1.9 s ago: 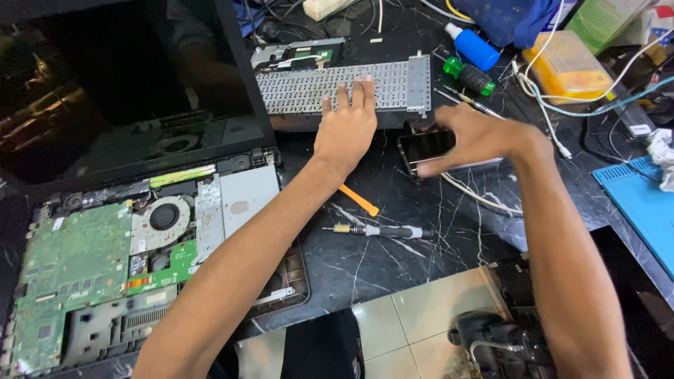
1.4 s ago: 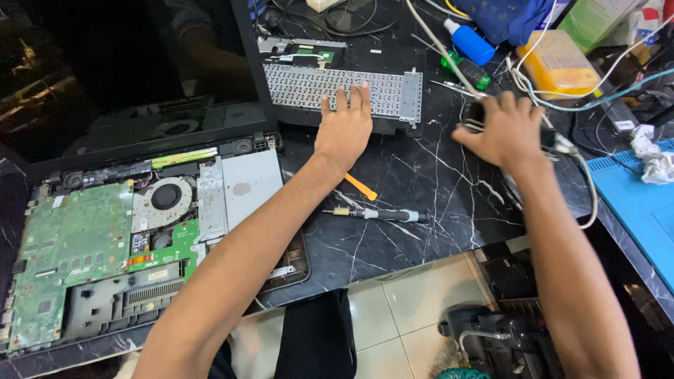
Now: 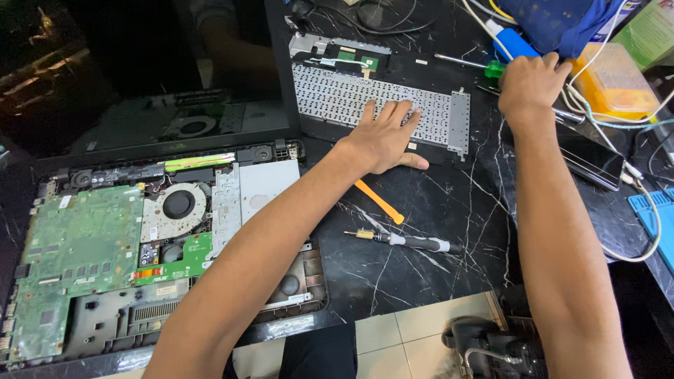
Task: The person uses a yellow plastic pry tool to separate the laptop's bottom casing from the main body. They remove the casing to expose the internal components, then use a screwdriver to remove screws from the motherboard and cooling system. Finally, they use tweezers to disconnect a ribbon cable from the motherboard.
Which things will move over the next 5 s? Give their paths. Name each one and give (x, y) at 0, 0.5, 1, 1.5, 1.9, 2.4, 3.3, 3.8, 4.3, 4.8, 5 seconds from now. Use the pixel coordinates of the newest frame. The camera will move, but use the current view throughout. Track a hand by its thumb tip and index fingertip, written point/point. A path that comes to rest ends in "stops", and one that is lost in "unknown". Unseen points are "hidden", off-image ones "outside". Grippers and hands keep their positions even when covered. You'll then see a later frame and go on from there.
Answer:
gray and black precision screwdriver: (404, 240) (404, 240) (404, 240) (425, 234) (414, 216) (256, 296) (183, 314) (193, 317) (172, 329) (137, 319) (120, 319)
slim metal craft knife: hidden hidden (486, 130) (562, 214) (536, 207) (536, 207) hidden hidden hidden hidden hidden
left hand: (430, 165)/(420, 111) (415, 159)/(419, 108) (400, 196)/(412, 164) (393, 235)/(405, 225) (377, 219)/(393, 206) (178, 320)/(175, 302) (92, 338)/(96, 333) (95, 365)/(87, 346) (76, 353)/(86, 337) (47, 361)/(58, 351) (69, 354)/(45, 347)
right hand: (512, 89)/(520, 73) (506, 69)/(501, 65) (502, 139)/(494, 135) (502, 160)/(511, 155) (414, 199)/(404, 189) (295, 290)/(322, 262) (226, 298)/(261, 279) (254, 291)/(277, 274) (217, 317)/(245, 289) (165, 302)/(201, 262) (137, 294)/(179, 285)

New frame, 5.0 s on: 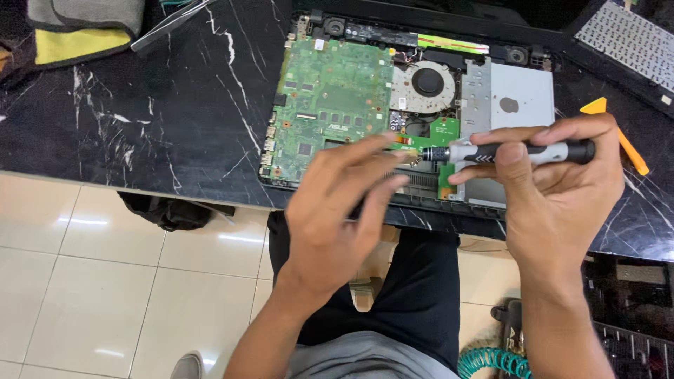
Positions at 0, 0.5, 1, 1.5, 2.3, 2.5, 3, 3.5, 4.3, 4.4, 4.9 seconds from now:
gray and black precision screwdriver: (490, 154) (473, 179) (483, 185) (490, 177) (507, 115) (561, 113) (593, 145) (594, 159) (565, 93) (548, 86) (536, 83)
left hand: (397, 176)/(403, 159) (371, 195)/(402, 183) (402, 187)/(416, 190) (334, 172)/(334, 132) (343, 155)/(277, 67) (338, 164)/(269, 75) (322, 161)/(278, 85) (321, 164)/(278, 81) (343, 153)/(313, 82) (375, 151)/(363, 92) (438, 159)/(428, 142)
right hand: (511, 136)/(542, 142) (490, 149)/(532, 168) (505, 160)/(540, 176) (511, 159)/(550, 164) (546, 111)/(536, 108) (604, 113)/(594, 110) (642, 144)/(616, 151) (642, 163)/(620, 161) (586, 65)/(619, 63) (567, 57)/(608, 54) (543, 59)/(591, 56)

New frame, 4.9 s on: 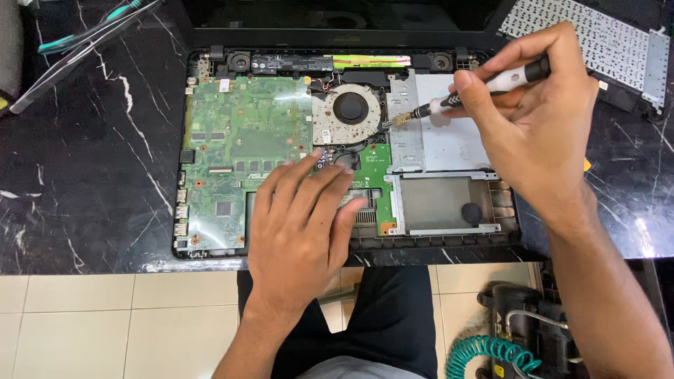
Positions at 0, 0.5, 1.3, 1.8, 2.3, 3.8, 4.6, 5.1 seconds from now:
gray and black precision screwdriver: (455, 100) (452, 96) (425, 65) (422, 48) (400, 59) (434, 74) (415, 63) (418, 65)
left hand: (362, 200)/(351, 180) (355, 197)/(347, 177) (346, 195)/(344, 179) (346, 193)/(344, 176) (345, 196)/(342, 177) stops
right hand: (457, 74)/(503, 69) (457, 67)/(500, 62) (415, 29)/(422, 33) (400, 68)/(424, 36) (375, 55)/(407, 36) (416, 79)/(439, 63) (402, 83)/(404, 48) (419, 47)/(409, 37)

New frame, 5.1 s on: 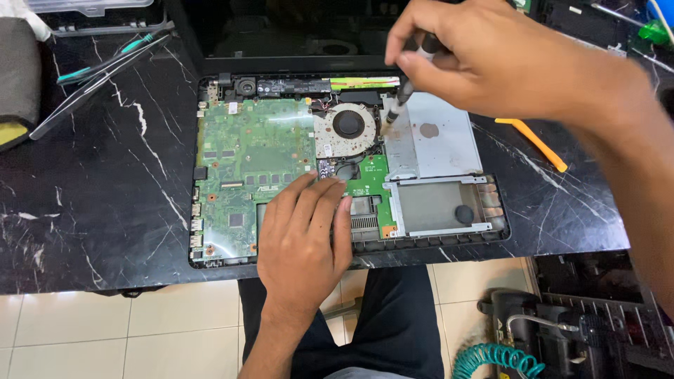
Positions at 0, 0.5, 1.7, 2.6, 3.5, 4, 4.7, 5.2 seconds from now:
gray and black precision screwdriver: (409, 84) (411, 89) (409, 89) (404, 92) (413, 79) (497, 93) (469, 169) (465, 178)
left hand: (346, 200)/(343, 187) (345, 199)/(344, 187) (359, 203)/(341, 173) (358, 202)/(323, 162) (359, 199)/(322, 159) (356, 196)/(344, 171) (364, 185)/(367, 182) (376, 189)/(382, 186)
right hand: (409, 69)/(400, 61) (407, 69)/(413, 63) (400, 80)/(406, 65) (411, 75)/(416, 59) (410, 104)/(412, 64) (516, 68)/(527, 72) (505, 159)/(509, 160) (489, 173)/(500, 167)

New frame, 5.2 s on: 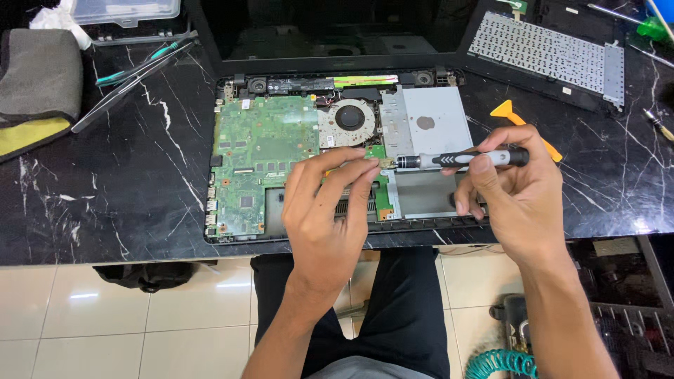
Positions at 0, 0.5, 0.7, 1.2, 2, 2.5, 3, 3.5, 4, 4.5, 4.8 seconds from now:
gray and black precision screwdriver: (451, 159) (431, 182) (428, 200) (569, 177) (540, 193) stops
left hand: (367, 167)/(373, 164) (361, 198)/(367, 194) (373, 206)/(381, 202) (469, 190)/(468, 142) (359, 175)/(370, 154) (353, 181)/(365, 154) (347, 187)/(365, 153) (351, 182)/(368, 152) (318, 178)/(324, 156) (280, 172)/(271, 146) (281, 183)/(232, 140)
right hand: (475, 155)/(487, 151) (459, 175)/(458, 160) (447, 218)/(440, 188) (547, 182)/(547, 177) (400, 140)/(475, 91) (377, 137)/(462, 81) (386, 139)/(467, 92) (385, 138)/(467, 88) (399, 140)/(423, 99) (438, 151)/(432, 132) (447, 168)/(441, 146)

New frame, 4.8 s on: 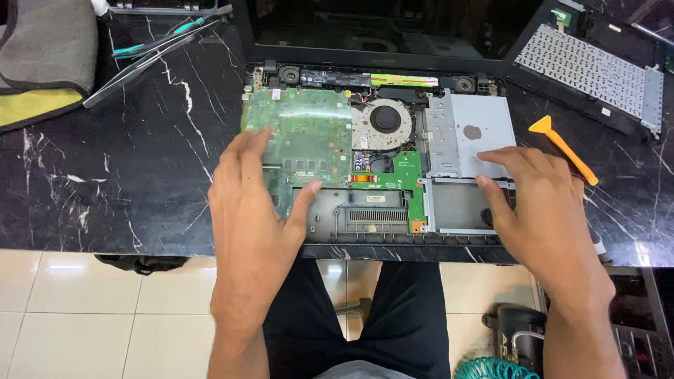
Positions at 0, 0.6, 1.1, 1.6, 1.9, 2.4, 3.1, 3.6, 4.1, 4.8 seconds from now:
gray and black precision screwdriver: (597, 242) (568, 204) (574, 203) (571, 193) (575, 197) (477, 68) outside outside outside outside
left hand: (316, 184)/(268, 133) (327, 203)/(230, 136) (325, 200)/(241, 136) (343, 188)/(287, 134) (317, 166)/(313, 126) (352, 104)/(362, 80) (336, 101)/(348, 74) (330, 108)/(343, 80) (286, 102)/(310, 66) (250, 104)/(293, 58)
right hand: (486, 182)/(479, 158) (562, 231)/(586, 201) (569, 217)/(582, 206) (576, 203)/(594, 178) (576, 215)/(589, 208) (479, 108)/(478, 82) (473, 28)/outside (463, 20)/outside (440, 20)/outside (384, 26)/outside

